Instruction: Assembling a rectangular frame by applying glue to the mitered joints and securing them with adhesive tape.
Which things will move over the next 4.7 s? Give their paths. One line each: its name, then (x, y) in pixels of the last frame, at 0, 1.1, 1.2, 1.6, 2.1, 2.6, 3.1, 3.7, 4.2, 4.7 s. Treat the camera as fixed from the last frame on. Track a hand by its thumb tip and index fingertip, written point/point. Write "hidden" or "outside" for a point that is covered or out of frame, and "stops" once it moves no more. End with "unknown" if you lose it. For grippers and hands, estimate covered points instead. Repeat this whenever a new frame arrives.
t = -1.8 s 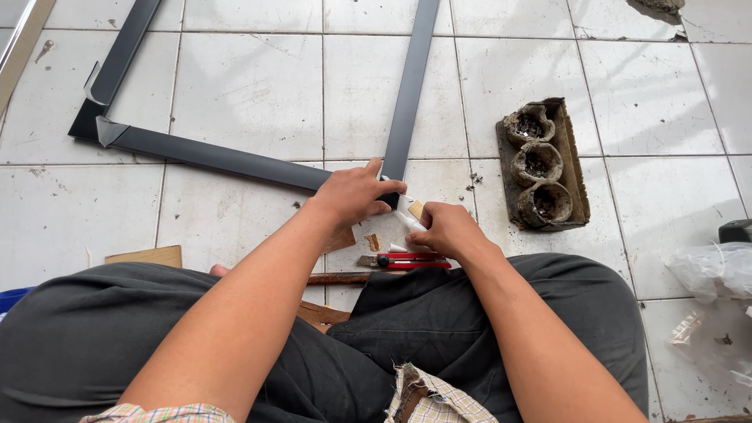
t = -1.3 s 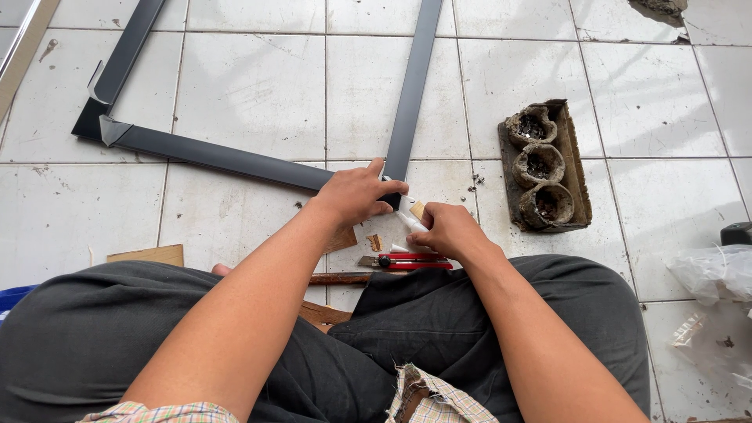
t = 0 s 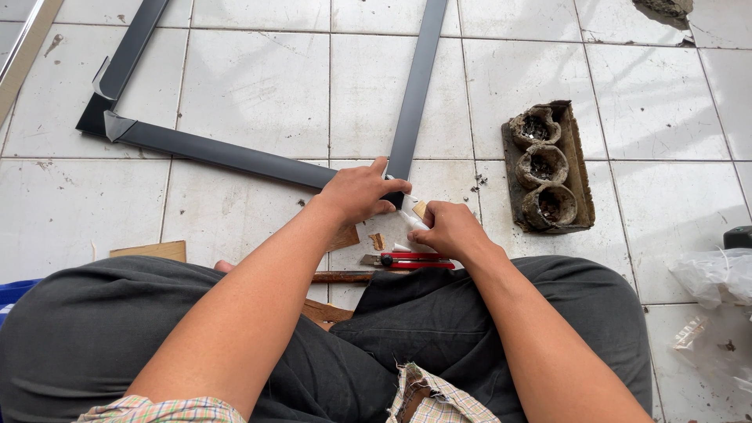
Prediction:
small white glue bottle: (415, 221) (415, 221) (415, 222) (426, 219) (456, 183) stops
right hand: (413, 238)/(429, 234) (414, 237)/(429, 233) (414, 237)/(428, 233) (424, 231)/(435, 224) (452, 195)/(458, 179) (489, 183)/(486, 156) (419, 238)/(411, 227) (410, 234)/(404, 227) (415, 229)/(411, 220) (424, 220)/(427, 191)

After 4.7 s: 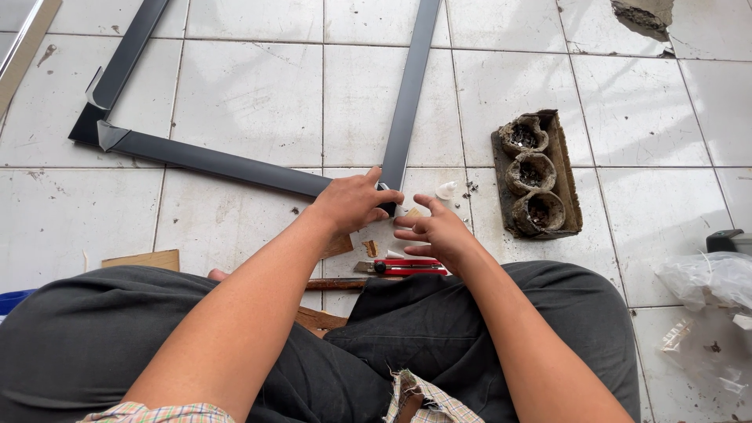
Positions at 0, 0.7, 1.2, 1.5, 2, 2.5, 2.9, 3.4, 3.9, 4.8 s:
left hand: (385, 211)/(400, 197) (385, 212)/(398, 198) (386, 212)/(399, 198) (386, 212)/(397, 199) (385, 212)/(398, 198) (385, 211)/(397, 196) (374, 217)/(389, 169) (360, 187)/(345, 205) (390, 232)/(388, 203) (355, 218)/(339, 192)
right hand: (417, 229)/(419, 199) (416, 230)/(422, 206) (407, 220)/(414, 200) (405, 229)/(417, 210) (407, 228)/(416, 210) (399, 275)/(399, 257) (407, 249)/(410, 241) (405, 219)/(412, 238) (406, 227)/(404, 224) (428, 212)/(431, 211)

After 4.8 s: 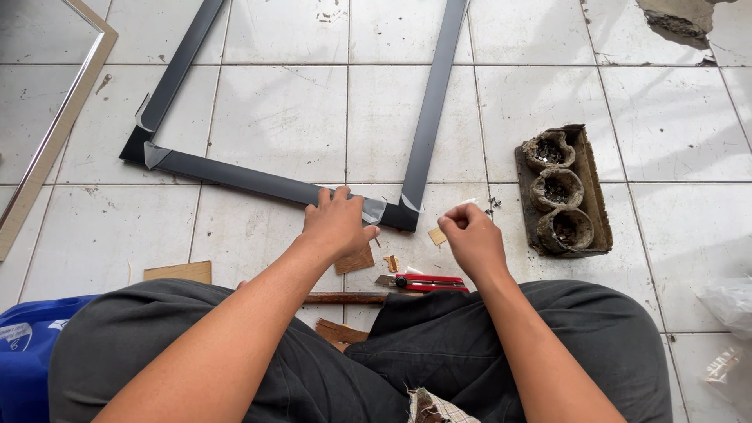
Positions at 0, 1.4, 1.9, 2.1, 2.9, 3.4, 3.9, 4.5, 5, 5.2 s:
small white glue bottle: (468, 204) (463, 188) (415, 149) (395, 163) (390, 189) (391, 190) (390, 183) (428, 134) (497, 164) (498, 163)
left hand: (370, 229)/(356, 203) (341, 212)/(353, 192) (337, 206)/(352, 192) (335, 204)/(351, 193) (333, 210)/(345, 191) (335, 215)/(345, 190) (336, 216)/(344, 192) (332, 214)/(345, 194) (344, 220)/(348, 197) (346, 223)/(350, 199)
right hand: (442, 224)/(446, 222) (456, 192)/(463, 187) (417, 157)/(405, 143) (404, 160)/(387, 159) (397, 169)/(389, 187) (391, 172)/(389, 190) (395, 162)/(387, 177) (426, 143)/(427, 128) (493, 173)/(506, 162) (492, 175)/(501, 161)

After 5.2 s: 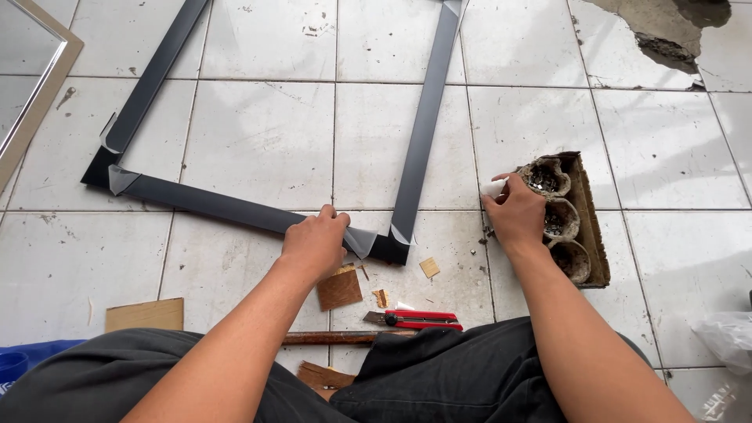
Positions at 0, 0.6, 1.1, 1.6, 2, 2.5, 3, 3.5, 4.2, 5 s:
left hand: (336, 251)/(341, 224) (334, 249)/(339, 219) (337, 245)/(344, 220) (338, 244)/(343, 226) (338, 245)/(344, 225) (345, 247)/(352, 226) (303, 234)/(317, 207) (304, 222)/(320, 206) (307, 224)/(322, 203) (301, 226)/(316, 210)
right hand: (487, 199)/(497, 184) (423, 252)/(445, 227) (426, 217)/(427, 221) (427, 217)/(428, 217) (426, 216)/(429, 217) (427, 213)/(428, 207) (425, 213)/(428, 205) (444, 195)/(442, 196) (421, 205)/(421, 206) (423, 202)/(429, 213)

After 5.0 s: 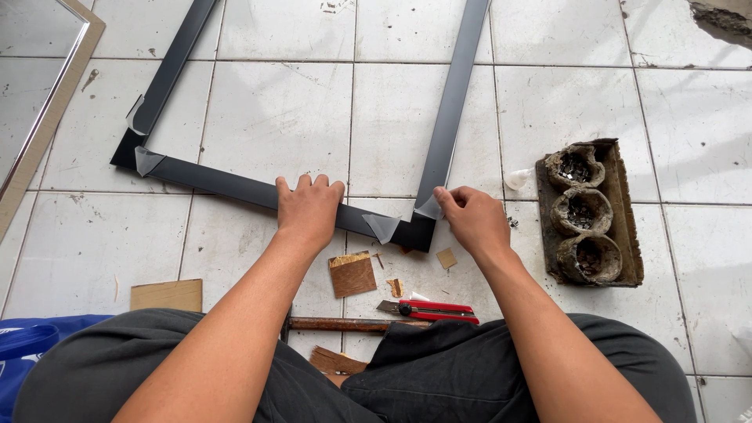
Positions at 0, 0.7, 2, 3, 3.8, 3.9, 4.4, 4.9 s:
small white glue bottle: (517, 180) (517, 180) (398, 204) (395, 208) (396, 211) (394, 207) (407, 141) (506, 177)
left hand: (316, 213)/(331, 197) (368, 249)/(358, 221) (355, 236)/(355, 214) (352, 236)/(345, 210) (352, 236)/(346, 212) (352, 238)/(346, 212) (354, 239)/(347, 213) (357, 238)/(351, 214)
right hand: (441, 192)/(447, 204) (519, 202)/(552, 172) (401, 181)/(389, 188) (396, 191)/(396, 204) (396, 195)/(392, 205) (393, 194)/(388, 198) (409, 148)/(403, 135) (502, 186)/(514, 175)

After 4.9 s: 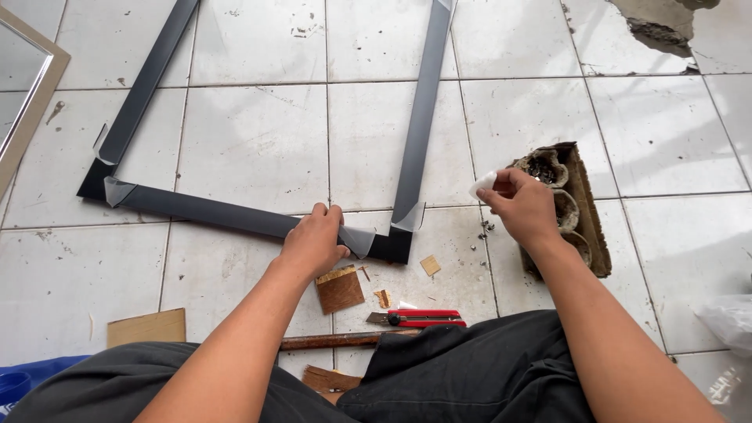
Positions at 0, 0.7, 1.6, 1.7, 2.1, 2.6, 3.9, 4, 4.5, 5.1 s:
left hand: (342, 252)/(335, 228) (378, 272)/(373, 224) (308, 170)/(321, 189) (315, 164)/(326, 202) (352, 240)/(349, 216) (347, 209)/(337, 199) (333, 261)/(340, 225) (336, 261)/(341, 221) (339, 253)/(340, 229) (335, 251)/(339, 224)
right hand: (480, 193)/(490, 182) (491, 201)/(502, 192) (506, 198)/(519, 199) (495, 201)/(495, 217) (418, 229)/(421, 264) (409, 235)/(417, 262) (405, 234)/(414, 264) (406, 232)/(414, 265) (402, 233)/(412, 261) (433, 224)/(419, 239)

